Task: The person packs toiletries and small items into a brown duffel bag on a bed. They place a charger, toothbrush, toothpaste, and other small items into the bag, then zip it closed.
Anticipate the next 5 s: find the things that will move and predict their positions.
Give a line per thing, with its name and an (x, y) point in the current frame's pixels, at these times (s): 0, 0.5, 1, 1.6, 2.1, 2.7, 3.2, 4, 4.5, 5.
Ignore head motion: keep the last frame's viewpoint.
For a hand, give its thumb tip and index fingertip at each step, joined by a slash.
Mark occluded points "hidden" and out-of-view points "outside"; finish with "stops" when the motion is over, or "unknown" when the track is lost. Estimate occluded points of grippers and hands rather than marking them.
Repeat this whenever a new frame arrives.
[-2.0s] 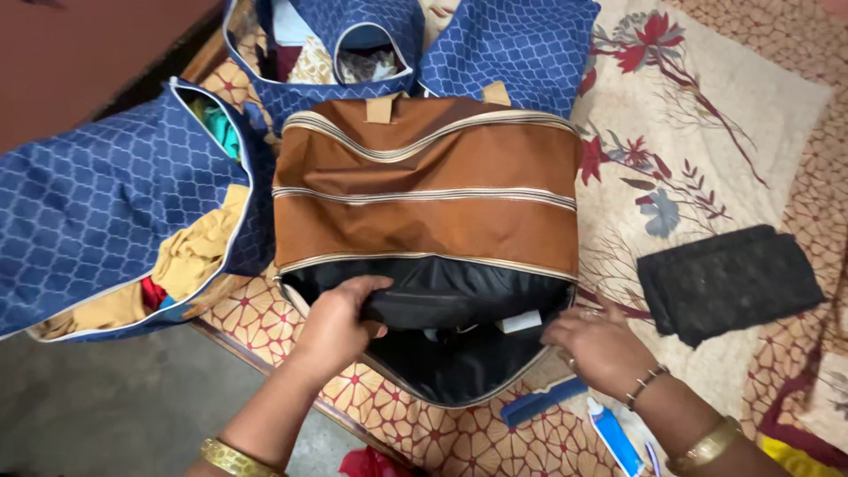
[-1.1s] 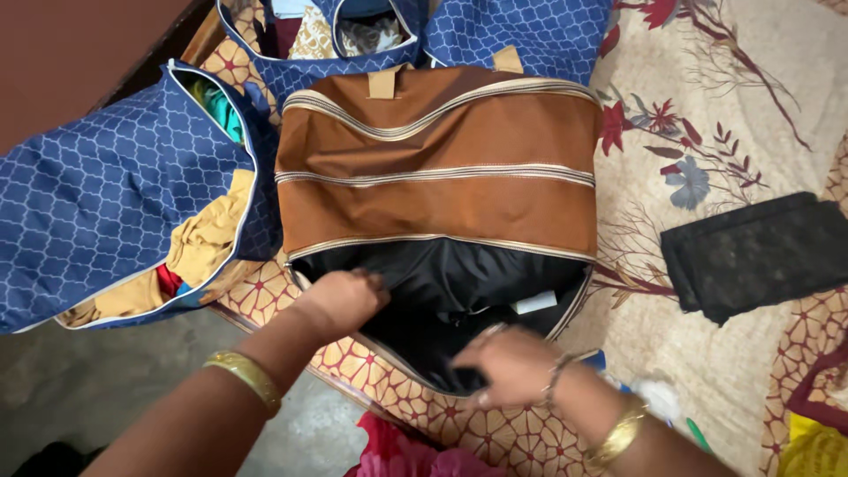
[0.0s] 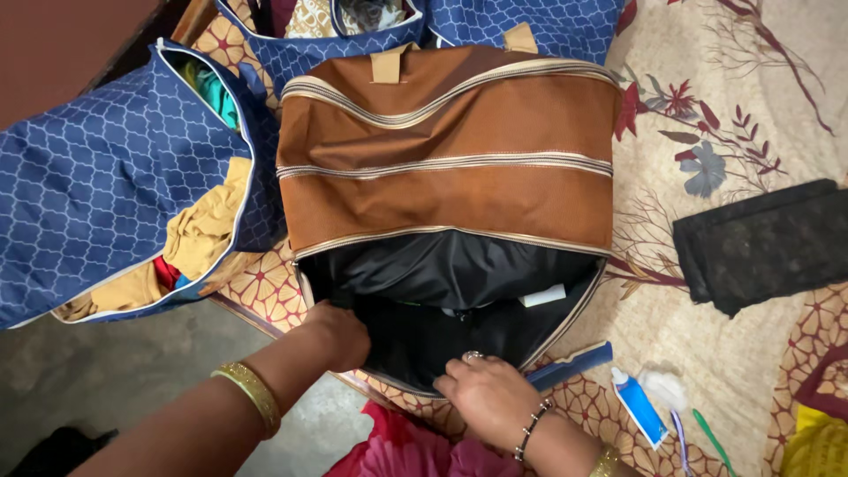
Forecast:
brown duffel bag: (445, 215) (442, 213) (464, 211) stops
blue comb: (570, 367) (570, 367) (570, 367) (570, 356) (596, 375) (691, 270) (547, 321) (554, 292) (505, 322) (484, 324)
blue and red toothpaste tube: (640, 408) (640, 408) (640, 408) (640, 408) (624, 390) (757, 326) (655, 201) (651, 216) (654, 220) (629, 246)
left hand: (351, 352)/(350, 348) (359, 329)/(350, 314) (486, 299)/(486, 258) (573, 383)/(563, 345) (610, 385)/(605, 376) (643, 323)/(641, 301) (530, 329)/(529, 327) (551, 300)/(545, 298) (523, 325)/(518, 328) (509, 345)/(501, 323)
right hand: (457, 396)/(446, 389) (455, 394)/(445, 386) (574, 389)/(558, 365) (738, 435)/(731, 417) (618, 405)/(627, 369) (766, 333)/(778, 320) (659, 201)/(684, 171) (658, 219)/(676, 196) (657, 226)/(674, 201) (633, 256)/(643, 225)

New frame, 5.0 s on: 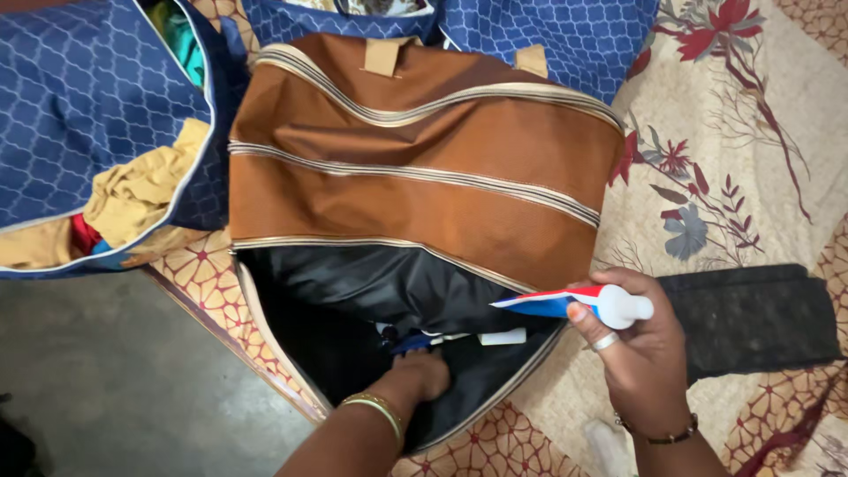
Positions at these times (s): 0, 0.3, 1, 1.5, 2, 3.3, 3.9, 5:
brown duffel bag: (419, 232) (419, 232) (422, 225) (428, 223) (412, 221) (416, 200) stops
blue and red toothpaste tube: (572, 305) (495, 297) (451, 331) (436, 369) (338, 313) (343, 299) stops
small white scrub brush: (607, 448) (607, 448) (607, 448) (607, 448) (607, 448) (607, 448) (607, 448) outside
left hand: (442, 368)/(440, 343) (361, 312)/(358, 311) (408, 276)/(407, 269) (420, 258)/(415, 249) (388, 258)/(375, 259) (369, 285)/(411, 212) (538, 447)/(540, 416) outside/(580, 441)
right hand: (577, 313)/(594, 281) (501, 310)/(510, 280) (476, 376)/(467, 341) (456, 403)/(438, 365) (328, 329)/(344, 303) outside/(435, 465) outside outside

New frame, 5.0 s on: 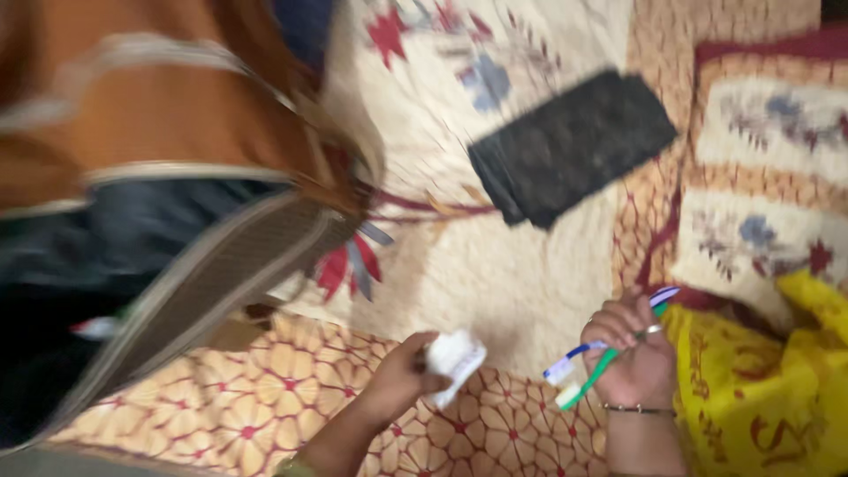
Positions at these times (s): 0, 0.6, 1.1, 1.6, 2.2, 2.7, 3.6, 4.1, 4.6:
brown duffel bag: (152, 186) (152, 186) (152, 186) (152, 186) (152, 186) (177, 196) (214, 195) (211, 166) (186, 172)
purple and green toothbrushes: (607, 352) (218, 311) (187, 225) (71, 200) outside hidden hidden (72, 345) (85, 351)
small white scrub brush: (453, 364) outside (143, 350) (209, 298) stops
left hand: (450, 382)/(444, 334) outside (135, 360)/(138, 311) (27, 247)/(63, 213) outside (20, 362)/(33, 368) (32, 358)/(53, 355) (13, 382)/(38, 367) outside
right hand: (647, 296)/(640, 295) (248, 158)/(223, 165) (253, 146)/(236, 135) (132, 128)/(117, 115) (37, 198)/(8, 213) (165, 435)/(162, 415) (96, 351)/(95, 370) (97, 328)/(90, 341) (119, 341)/(110, 330)

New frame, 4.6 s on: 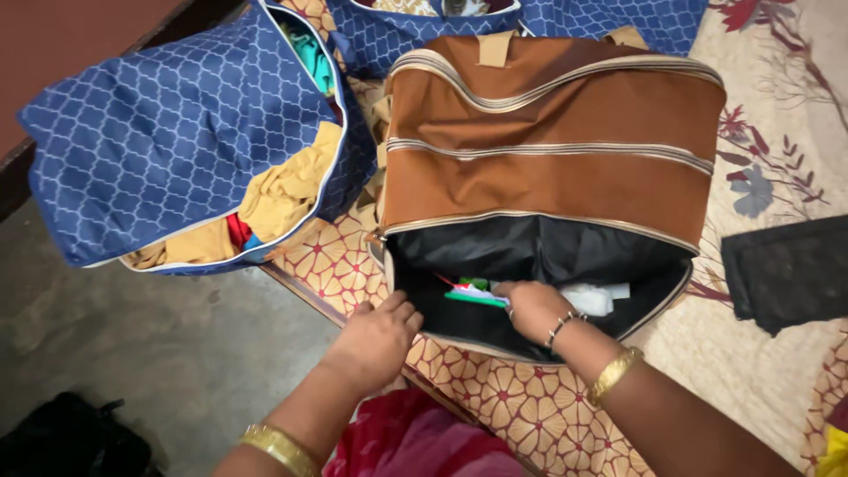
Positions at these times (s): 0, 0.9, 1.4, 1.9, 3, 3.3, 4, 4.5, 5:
brown duffel bag: (549, 196) (553, 199) (544, 197) (536, 202) (547, 212) (566, 215) (538, 200) stops
purple and green toothbrushes: (477, 298) (444, 294) (430, 293) (445, 288) stops
small white scrub brush: (587, 299) (587, 299) (587, 299) (587, 299) (587, 299) (587, 299) hidden hidden (562, 304)
left hand: (407, 340)/(417, 316) (406, 340)/(422, 318) (405, 340)/(422, 316) (423, 339)/(429, 303) (449, 349)/(438, 328) (507, 328)/(473, 326) (610, 311)/(623, 290) (606, 314)/(600, 312) (612, 303)/(607, 301)
right hand: (510, 305)/(495, 292) (465, 320)/(455, 291) (445, 314)/(426, 303) (579, 356)/(564, 317) (617, 399)/(605, 359) (636, 407)/(621, 362) (709, 379)/(675, 347) (698, 357)/(681, 345) (705, 381)/(685, 355)

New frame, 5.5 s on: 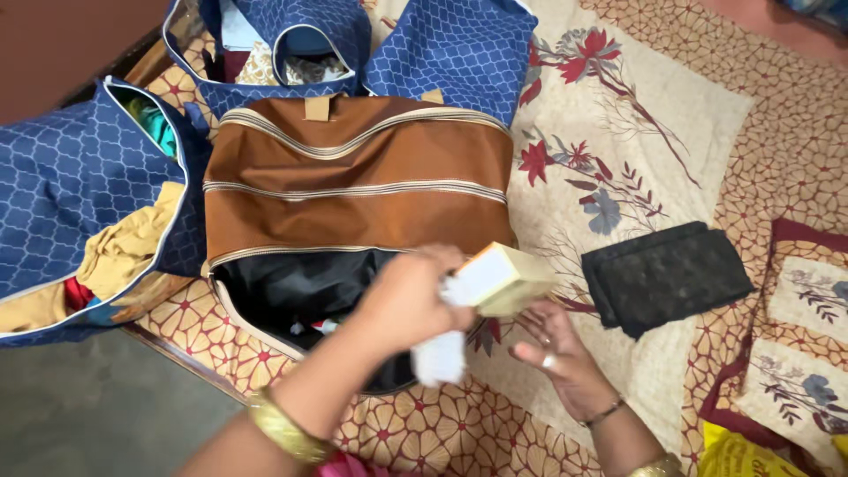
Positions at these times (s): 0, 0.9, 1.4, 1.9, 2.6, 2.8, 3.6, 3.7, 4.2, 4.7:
brown duffel bag: (355, 232) (355, 232) (355, 232) (355, 232) (355, 232) (355, 232) (355, 232) (355, 232) (355, 232) (365, 261)
blue comb: (394, 342) (394, 342) hidden hidden hidden hidden (632, 368) (640, 384) (577, 329) (601, 316)
blue and red toothpaste tube: (323, 326) hidden hidden hidden hidden (329, 342) (566, 220) (585, 252) (527, 316) (527, 316)
purple and green toothbrushes: (298, 327) hidden hidden hidden (325, 363) (321, 366) (547, 221) (563, 259) (491, 338) (491, 338)
small white scrub brush: (439, 355) (497, 434) stops
small yellow and white carton: (498, 281) (548, 372) stops
bunch of green soap, pump bottle and charger: (366, 333) (366, 333) (356, 354) (369, 359) (388, 366) (385, 358) (635, 303) (642, 323) (565, 297) (565, 297)
left hand: (461, 316)/(463, 277) (376, 322)/(377, 313) (338, 367)/(332, 360) (352, 357)/(344, 359) (365, 328)/(366, 337) (364, 347)/(358, 342) (602, 292)/(610, 265) (616, 313)/(613, 291) (627, 352)/(616, 327) (432, 387)/(437, 382)
right hand: (520, 345)/(527, 300) (468, 330)/(457, 317) (366, 364)/(382, 357) (391, 347)/(394, 359) (381, 340)/(383, 356) (376, 343)/(378, 353) (642, 308)/(623, 272) (637, 324)/(624, 294) (587, 308)/(592, 290) (454, 276)/(412, 240)

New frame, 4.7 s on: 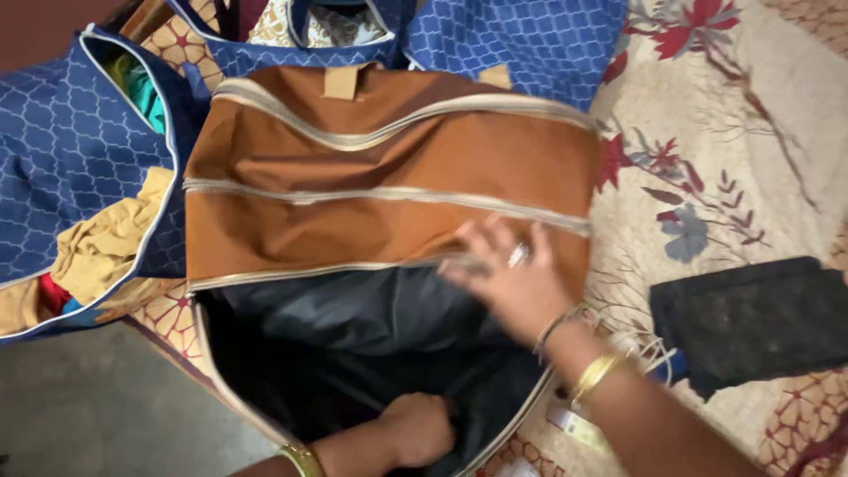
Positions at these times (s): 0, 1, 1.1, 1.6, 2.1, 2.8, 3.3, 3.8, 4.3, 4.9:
brown duffel bag: (387, 265) (386, 244) (391, 248) (377, 241) (331, 199) (331, 199) (331, 199) (331, 199) (410, 197) (412, 233)
black bag insert panel: (753, 323) (753, 323) (753, 323) (753, 323) (753, 323) (790, 321) outside (578, 176) (515, 312) (469, 340)
white lotion bottle with gold cap: hidden (498, 354) (511, 378) outside (508, 439) (479, 402) (505, 426) stops
left hand: (450, 431)/(457, 420) (496, 377)/(489, 355) (506, 398)/(506, 374) outside/(545, 475) (497, 427)/(502, 404) (463, 395)/(473, 379) (608, 419)/(610, 374) (510, 425)/(507, 173) (373, 320)/(385, 288) (403, 343)/(407, 335)
right hand: (493, 306)/(444, 255) (512, 262)/(474, 209) (514, 268)/(478, 213) (496, 324)/(486, 247) (717, 392)/(709, 378) (762, 341)/(744, 339) (817, 360)/(813, 360) (641, 417)/(630, 355) (541, 434)/(537, 390) (563, 409)/(557, 394)

